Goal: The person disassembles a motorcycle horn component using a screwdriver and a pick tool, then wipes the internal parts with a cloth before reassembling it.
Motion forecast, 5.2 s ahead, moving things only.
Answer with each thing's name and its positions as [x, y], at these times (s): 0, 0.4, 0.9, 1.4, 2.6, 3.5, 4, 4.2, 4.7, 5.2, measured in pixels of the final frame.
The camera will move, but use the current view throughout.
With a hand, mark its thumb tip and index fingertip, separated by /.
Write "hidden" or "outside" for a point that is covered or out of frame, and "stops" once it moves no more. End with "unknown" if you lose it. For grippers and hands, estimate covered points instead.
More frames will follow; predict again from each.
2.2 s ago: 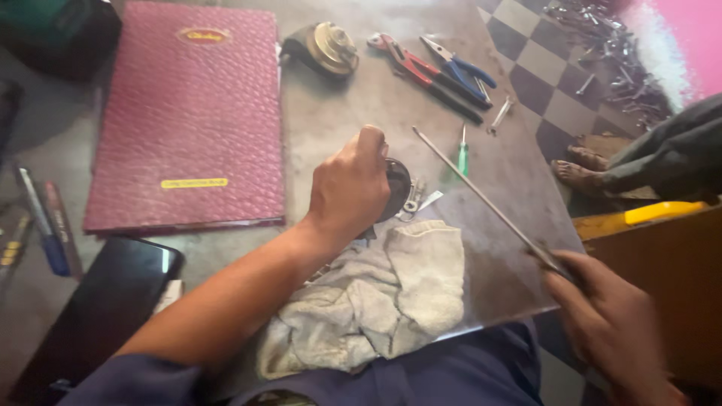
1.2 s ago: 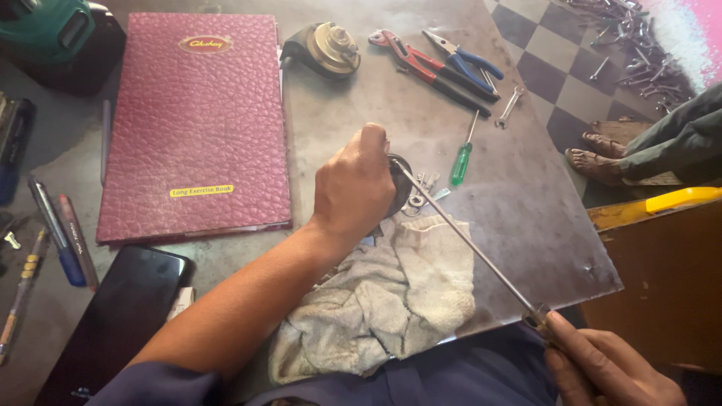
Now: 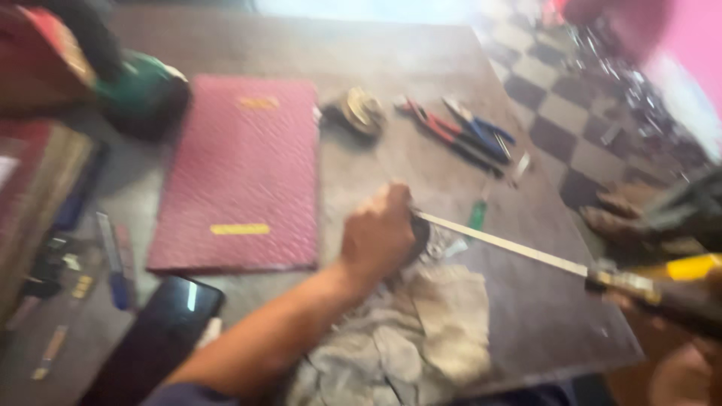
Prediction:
black round horn body: [414, 235] [408, 243] [408, 240] [405, 240] [411, 231] [414, 234] [402, 265] [395, 265] stops
long screwdriver with dark handle: [564, 266] [548, 265] [553, 261] [551, 274] [495, 350] [508, 349] [498, 349] [494, 351] [505, 289] [494, 308]
left hand: [402, 204]/[402, 197] [400, 207]/[396, 204] [399, 205]/[396, 201] [397, 203]/[392, 197] [412, 228]/[411, 220] [417, 233]/[407, 227] [387, 211]/[381, 210] [380, 208]/[383, 211] [386, 202]/[391, 206] [387, 202]/[388, 197]
right hand: [602, 314]/[631, 281] [581, 295]/[606, 263] [569, 310]/[590, 281] [599, 364]/[624, 335] outside outside outside/[548, 405] outside/[529, 392] [509, 312]/[510, 288] [424, 205]/[423, 193]

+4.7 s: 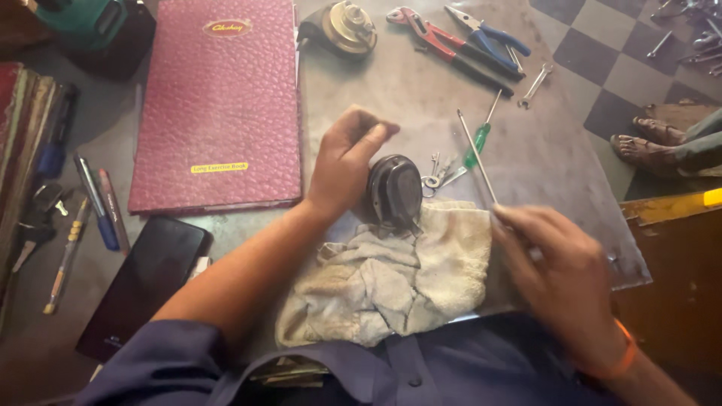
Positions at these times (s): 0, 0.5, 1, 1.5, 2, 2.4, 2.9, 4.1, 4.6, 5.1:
long screwdriver with dark handle: [495, 204] [481, 220] stops
left hand: [384, 124]/[389, 129] [382, 123]/[386, 120] [404, 193]/[379, 157] [412, 208]/[399, 163] [388, 188]/[380, 158] [391, 177]/[384, 152] [394, 179]/[382, 151] [394, 187]/[385, 163] [400, 191]/[387, 160] [400, 196]/[385, 160]
right hand: [498, 227]/[501, 204] [421, 126]/[420, 112] [401, 172]/[405, 167] [412, 174]/[412, 176] [441, 167]/[445, 164] [429, 175]/[416, 165] [431, 171]/[420, 156] [416, 176]/[405, 161] [411, 174]/[406, 162] [408, 177]/[400, 159]

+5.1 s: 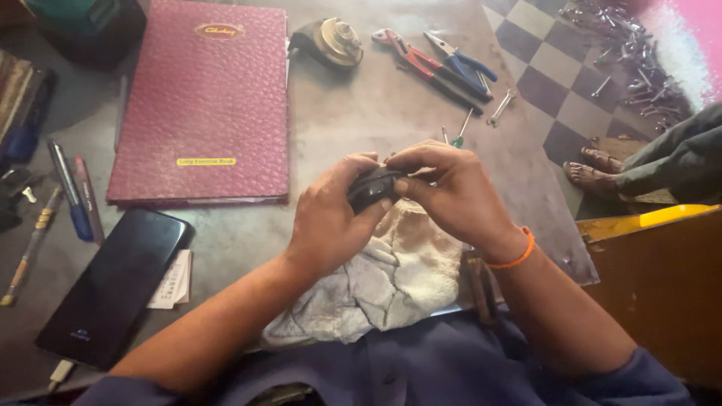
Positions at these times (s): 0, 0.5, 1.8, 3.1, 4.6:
black round horn body: [375, 188] [369, 189] [360, 185] [362, 186] [364, 197]
long screwdriver with dark handle: [467, 228] [467, 228] [470, 299] [486, 286] [482, 308]
left hand: [386, 202]/[373, 166] [382, 198]/[372, 171] [374, 190]/[359, 170] [373, 192]/[362, 169] [371, 203]/[370, 181]
right hand: [395, 184]/[387, 166] [398, 195]/[399, 155] [510, 368]/[513, 324] [541, 372]/[522, 337] [525, 351]/[518, 371]

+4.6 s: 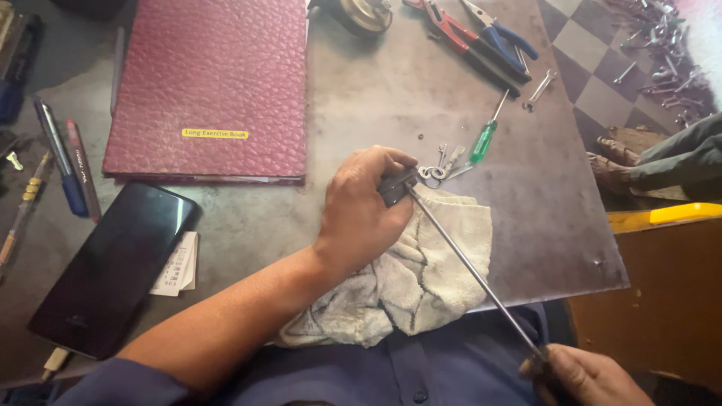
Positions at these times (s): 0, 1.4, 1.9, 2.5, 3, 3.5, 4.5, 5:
black round horn body: [396, 186] [396, 189] [397, 192] [401, 198] [399, 189] [406, 187] [406, 207] [395, 210]
long screwdriver with dark handle: [496, 301] [498, 298] [502, 293] [487, 292] [485, 291] [585, 254] [553, 196] [553, 196]
tiny metal nut: [420, 136] [420, 136] [420, 136] [420, 136] [420, 136] [420, 136] [428, 141] [416, 198]
left hand: [402, 193]/[405, 169] [404, 194]/[403, 172] [407, 193]/[407, 171] [412, 198]/[412, 180] [412, 194]/[409, 177] [419, 198]/[420, 175] [411, 226]/[406, 196] [407, 230]/[405, 201]
right hand: [543, 349]/[532, 367] [533, 368]/[542, 356] [550, 356]/[548, 354] [543, 357]/[530, 360] [526, 368]/[525, 362] [585, 310]/[591, 300] [435, 149]/[432, 139] [433, 204]/[426, 195]

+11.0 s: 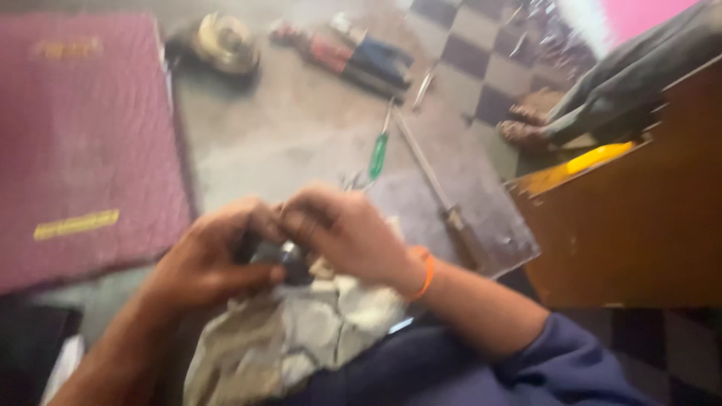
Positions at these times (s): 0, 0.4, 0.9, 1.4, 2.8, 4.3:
black round horn body: [282, 257] [265, 270] [273, 262] [271, 264] [277, 264] [248, 252]
silver open-ended spanner: [373, 82] [373, 82] [373, 82] [376, 68] [330, 234] [177, 237]
left hand: [277, 277]/[274, 248] [273, 282]/[280, 254] [282, 273]/[283, 254] [282, 277]/[282, 255] [289, 268]/[282, 243] [263, 251]/[247, 226]
right hand: [294, 220]/[290, 216] [371, 187]/[365, 180] [396, 99]/[397, 90] [387, 81]/[401, 73] [373, 209]/[367, 197] [368, 223]/[378, 172]

